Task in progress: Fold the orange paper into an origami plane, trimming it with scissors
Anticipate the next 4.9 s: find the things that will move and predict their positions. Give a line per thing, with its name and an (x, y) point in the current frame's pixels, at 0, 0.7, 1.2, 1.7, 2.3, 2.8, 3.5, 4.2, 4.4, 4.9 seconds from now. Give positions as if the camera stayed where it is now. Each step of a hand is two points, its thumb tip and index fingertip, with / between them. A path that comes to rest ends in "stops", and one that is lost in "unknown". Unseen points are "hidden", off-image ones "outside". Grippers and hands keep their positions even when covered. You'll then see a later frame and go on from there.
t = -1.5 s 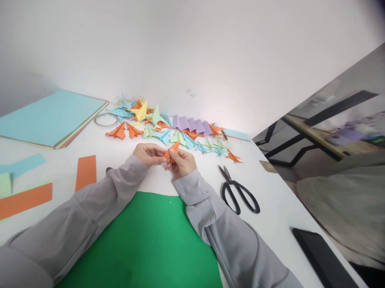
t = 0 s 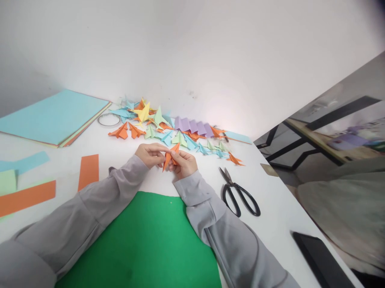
left hand: (167, 159)/(171, 152) (167, 162)/(168, 156) (164, 159)/(162, 155) (163, 163)/(163, 160) (166, 158)/(158, 156) (167, 158)/(157, 156) (165, 151)/(157, 151) (166, 159)/(161, 153) (166, 159)/(161, 154) (166, 156)/(161, 154)
right hand: (171, 150)/(170, 158) (169, 152)/(170, 158) (166, 157)/(167, 154) (166, 156)/(166, 157) (163, 158)/(164, 155) (161, 160)/(163, 159) (162, 159)/(164, 158) (163, 158)/(165, 156) stops

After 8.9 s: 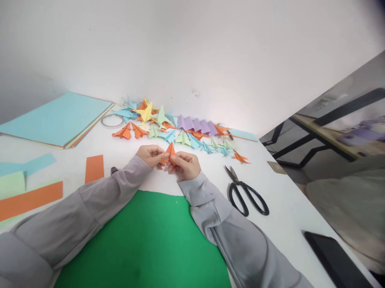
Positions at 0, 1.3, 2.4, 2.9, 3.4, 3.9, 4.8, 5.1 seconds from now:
orange origami plane: (170, 153) (175, 158) (174, 157) (176, 158) (170, 159) (169, 153) stops
left hand: (172, 153)/(166, 157) (175, 161)/(173, 168) (178, 161)/(169, 167) (178, 164)/(169, 166) (172, 158)/(165, 160) (168, 148)/(165, 155) (172, 153)/(169, 158) (171, 153)/(168, 158)
right hand: (171, 155)/(170, 159) (171, 153)/(167, 170) (168, 154)/(168, 171) (168, 155)/(167, 172) (173, 151)/(176, 158) (168, 155)/(170, 158) stops

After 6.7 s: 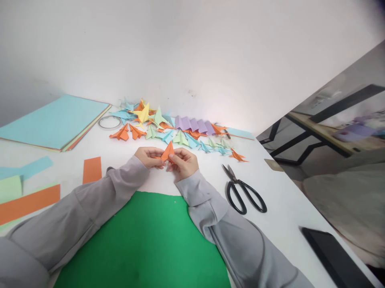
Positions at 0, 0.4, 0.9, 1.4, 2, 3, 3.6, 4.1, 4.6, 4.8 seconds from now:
orange origami plane: (168, 152) (170, 152) (170, 151) (173, 152) (174, 152) stops
left hand: (168, 163)/(168, 154) (169, 160)/(166, 155) (166, 152)/(163, 152) (168, 155)/(163, 148) (169, 154)/(164, 150) (171, 156)/(164, 151) stops

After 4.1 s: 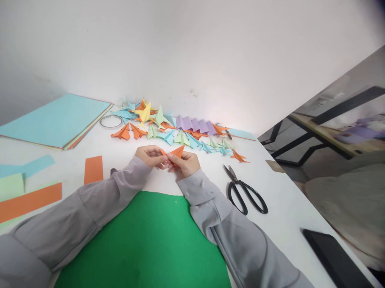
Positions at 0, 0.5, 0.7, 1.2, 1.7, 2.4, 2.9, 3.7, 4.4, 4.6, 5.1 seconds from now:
left hand: (172, 156)/(166, 155) (172, 156)/(167, 155) (174, 156)/(168, 157) (176, 159)/(169, 163) (176, 158)/(170, 163) (172, 155)/(169, 155) (167, 149)/(165, 153) (172, 157)/(169, 152) stops

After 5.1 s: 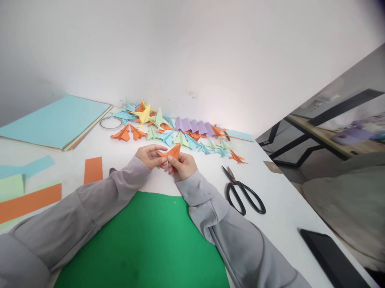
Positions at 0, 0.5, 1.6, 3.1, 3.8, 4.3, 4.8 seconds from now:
orange origami plane: (173, 152) (172, 152) (168, 150) (167, 150) (166, 153) (166, 153) (160, 161)
left hand: (171, 160)/(167, 150) (171, 158)/(166, 150) (169, 156)/(163, 152) (164, 150)/(162, 150) (167, 153)/(156, 149) (166, 152)/(159, 145) (168, 153)/(160, 151)
right hand: (166, 155)/(168, 162) (172, 150)/(170, 159) (168, 157)/(168, 153) (173, 148)/(167, 153) (165, 154)/(166, 157) (164, 155)/(166, 161) (157, 164)/(163, 169)

